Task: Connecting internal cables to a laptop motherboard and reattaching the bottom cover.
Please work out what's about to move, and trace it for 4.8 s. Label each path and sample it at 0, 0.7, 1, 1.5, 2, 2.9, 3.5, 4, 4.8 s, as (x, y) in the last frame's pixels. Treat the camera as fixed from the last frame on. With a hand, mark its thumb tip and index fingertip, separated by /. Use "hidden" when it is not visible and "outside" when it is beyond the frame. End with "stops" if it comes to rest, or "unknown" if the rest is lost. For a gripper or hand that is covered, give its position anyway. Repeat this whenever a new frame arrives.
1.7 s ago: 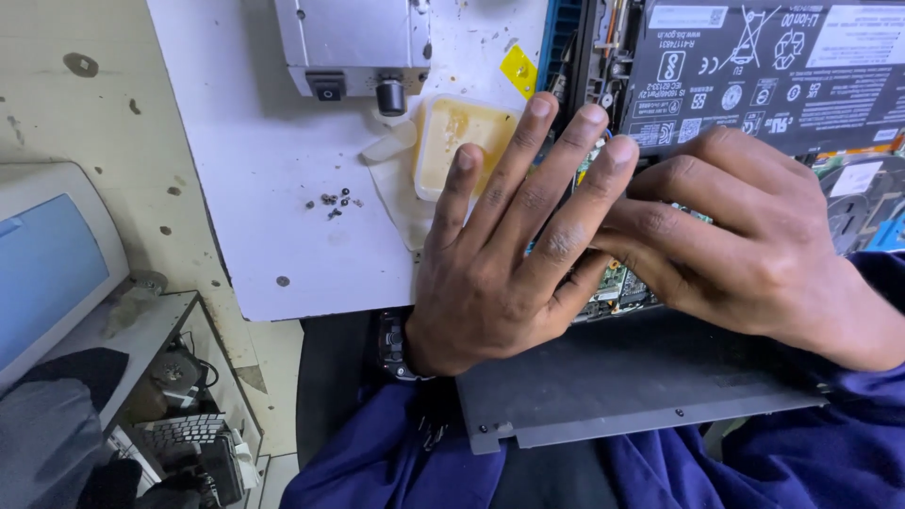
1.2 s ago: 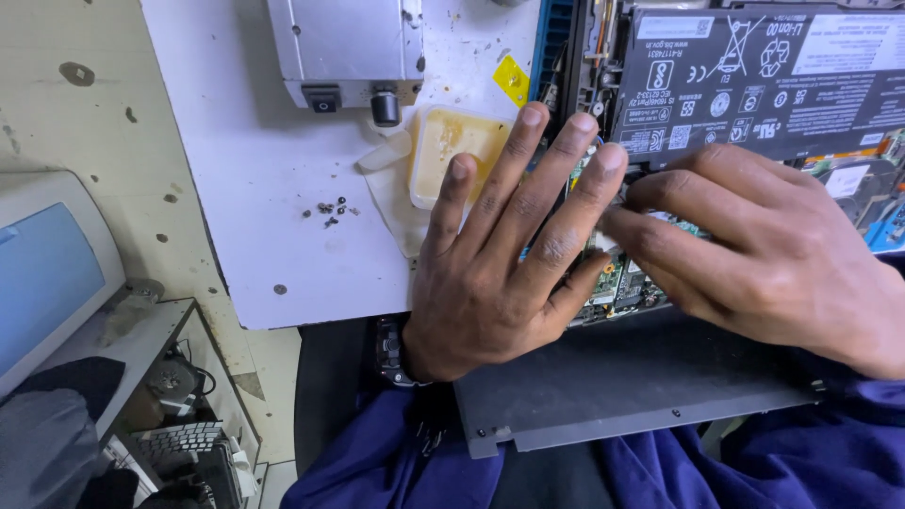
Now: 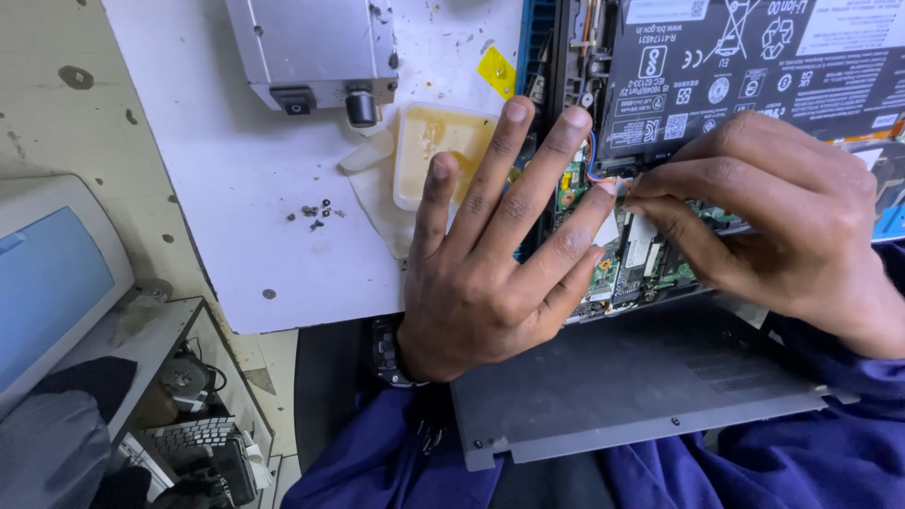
left hand: (602, 224)/(611, 186) (602, 221)/(618, 180) (596, 222)/(617, 178) (596, 219)/(621, 176) (599, 215)/(622, 174) (582, 216)/(620, 171) (587, 211)/(622, 170) (577, 211)/(625, 167) (588, 219)/(614, 164)
right hand: (634, 202)/(643, 183) (625, 184)/(640, 175) (629, 187)/(638, 173) (648, 203)/(638, 179) (652, 184)/(633, 180) (646, 188)/(638, 177) (661, 182)/(645, 175) (644, 183)/(642, 169) (688, 171)/(627, 194)

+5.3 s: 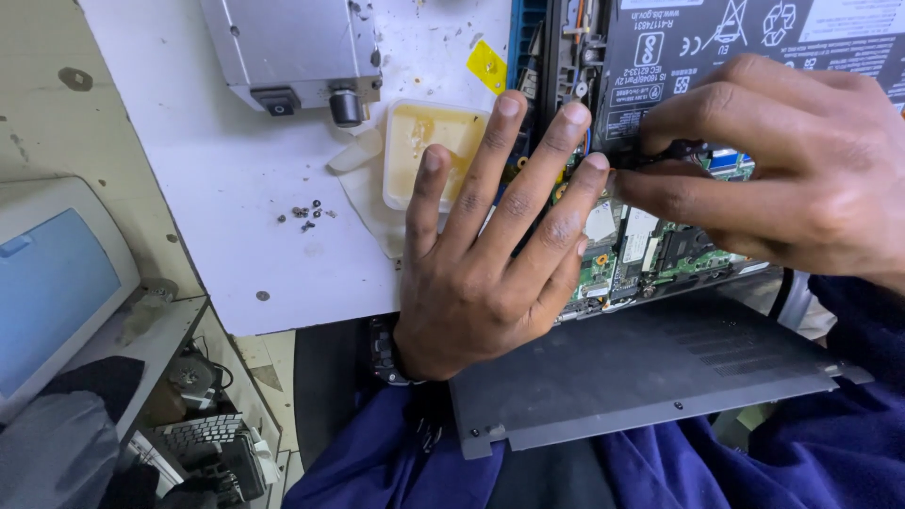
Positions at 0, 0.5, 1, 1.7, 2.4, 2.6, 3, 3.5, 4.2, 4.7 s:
multicolored cable with small connector: (606, 172) (598, 170) (590, 169) (587, 172) (600, 171) stops
left hand: (575, 215)/(604, 158) (576, 217)/(601, 158) (578, 207)/(572, 229) (613, 203)/(616, 186) (605, 204)/(623, 186) (597, 204)/(598, 198) (573, 216)/(588, 199) (576, 211)/(591, 197) (575, 217)/(594, 197) (575, 221)/(590, 196)
right hand: (677, 208)/(615, 176) (630, 147)/(620, 175) (629, 153)/(608, 161) (638, 177)/(605, 166) (619, 179)/(643, 182) (622, 177)/(635, 186) (631, 168)/(631, 194) (623, 167)/(638, 193) (630, 173)/(638, 194) (613, 167)/(632, 194)

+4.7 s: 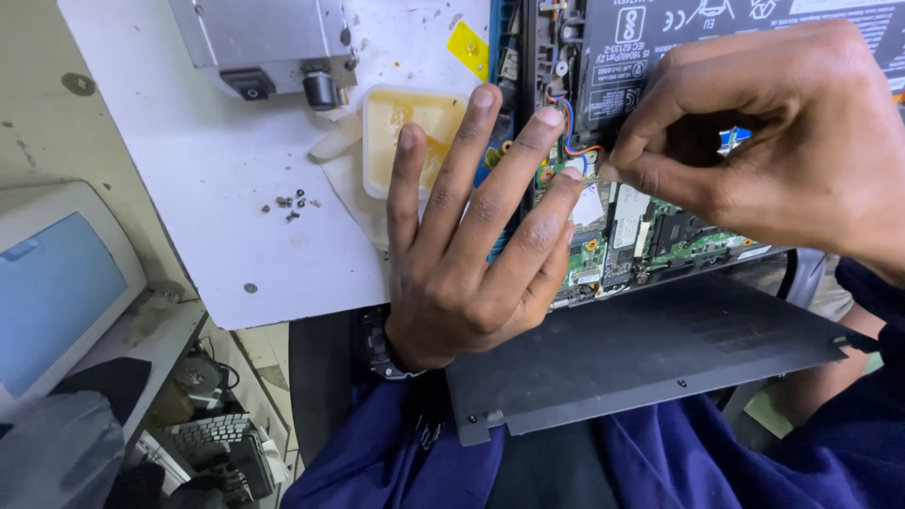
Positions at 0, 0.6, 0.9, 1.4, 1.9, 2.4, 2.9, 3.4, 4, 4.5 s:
dark gray laptop bottom cover: (632, 349) (632, 349) (632, 349) (632, 349) (632, 349) (632, 349) (632, 349) (600, 340) (725, 432) outside
left hand: (561, 201)/(576, 175) (547, 205)/(595, 155) (545, 203)/(594, 155) (546, 208)/(596, 153) (545, 205)/(593, 154) (544, 208)/(594, 154) (559, 214)/(602, 166) (607, 282)/(607, 224) (623, 378)/(637, 318) (592, 407)/(614, 334)
right hand: (601, 147)/(620, 172) (592, 152)/(616, 174) (582, 152)/(617, 181) (583, 154)/(614, 178) (585, 152)/(611, 175) (584, 160)/(612, 175) (644, 223)/(658, 226) (736, 402)/(677, 352) outside/(831, 503) outside

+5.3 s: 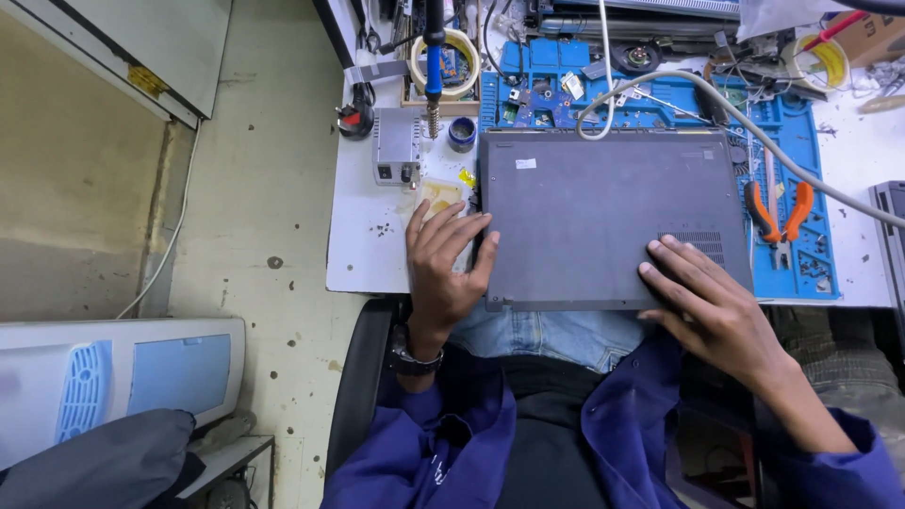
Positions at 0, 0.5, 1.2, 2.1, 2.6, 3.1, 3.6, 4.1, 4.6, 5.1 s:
dark gray laptop bottom cover: (611, 219) (607, 207) (623, 196) (618, 205) (616, 200) (610, 203) (643, 193) (648, 195) (640, 205) (636, 212)
laptop: (611, 219) (611, 219) (611, 219) (611, 219) (611, 219) (606, 205) (634, 197) (639, 199) (636, 209) (630, 215)
left hand: (494, 235)/(490, 220) (508, 257)/(491, 228) (501, 249)/(505, 228) (516, 257)/(516, 234) (541, 271)/(535, 244) (661, 283)/(674, 266) (716, 265)/(726, 249) (714, 273)/(709, 247) (511, 235)/(482, 177) (524, 247)/(517, 205)
right hand: (646, 313)/(641, 268) (740, 248)/(757, 231) (746, 248)/(758, 234) (727, 247)/(738, 239) (729, 256)/(744, 238) (744, 299)/(722, 261) (789, 270)/(761, 237) (783, 260)/(767, 241) (760, 303)/(744, 264) (800, 228)/(787, 204)

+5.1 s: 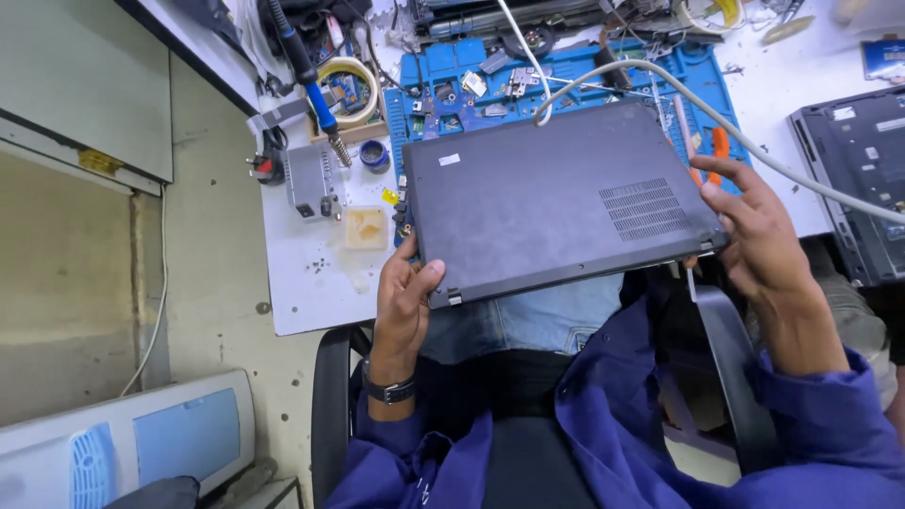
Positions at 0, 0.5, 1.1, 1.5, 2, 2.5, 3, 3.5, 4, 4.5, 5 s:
dark gray laptop bottom cover: (552, 201) (558, 267) (565, 310) (568, 330) (568, 322) (576, 323) (505, 322) (553, 309) (547, 312) (549, 315) (538, 319)
laptop: (552, 204) (561, 259) (566, 296) (566, 320) (562, 309) (573, 311) (517, 299) (549, 292) (544, 278) (547, 278) (533, 287)
left hand: (441, 262)/(435, 220) (427, 299)/(421, 265) (427, 329)/(403, 301) (469, 349)/(463, 328) (559, 331)/(553, 311) (569, 324)/(562, 310) (609, 312)/(612, 286) (519, 305)/(521, 296) (491, 306)/(470, 294) (450, 312)/(431, 306) (427, 336)/(408, 319)
right hand: (704, 184)/(691, 162) (681, 294)/(693, 235) (660, 318)/(667, 290) (657, 328)/(661, 294) (599, 321)/(599, 307) (600, 325)/(601, 307) (626, 291)/(612, 266) (606, 292)/(628, 263) (615, 298)/(640, 264) (634, 291)/(643, 267) (649, 305)/(665, 272)

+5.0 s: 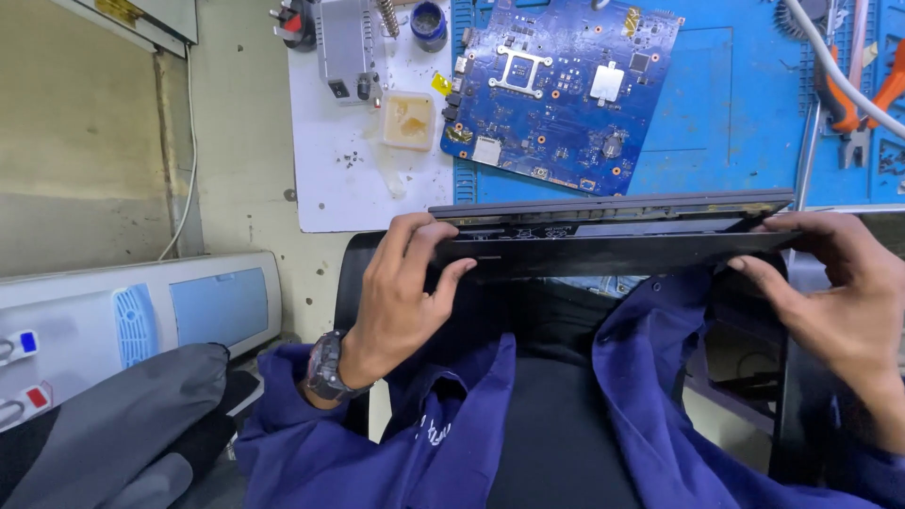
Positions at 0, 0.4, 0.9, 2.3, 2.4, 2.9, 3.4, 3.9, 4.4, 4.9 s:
dark gray laptop bottom cover: (601, 256) (609, 265) (594, 263) (592, 260) (589, 258) (611, 258) (626, 155) (624, 151) (633, 144) (624, 140)
laptop: (605, 218) (604, 221) (601, 231) (596, 249) (592, 247) (612, 250) (626, 155) (624, 151) (633, 144) (624, 140)
left hand: (468, 256)/(450, 234) (429, 262)/(427, 259) (446, 246)/(439, 216) (436, 236)/(427, 217) (441, 242)/(427, 214) (425, 226)/(414, 217) (453, 74)/(434, 97) (510, 92)/(474, 35) (604, 264)/(618, 213) (589, 248)/(598, 212)
right hand: (738, 259)/(774, 224) (759, 264)/(774, 256) (738, 258)/(798, 209) (730, 251)/(755, 240) (725, 255)/(754, 258) (769, 257)/(802, 263) (805, 117)/(810, 126) (782, 90)/(828, 114) (787, 85)/(835, 108) (758, 236)/(789, 185)

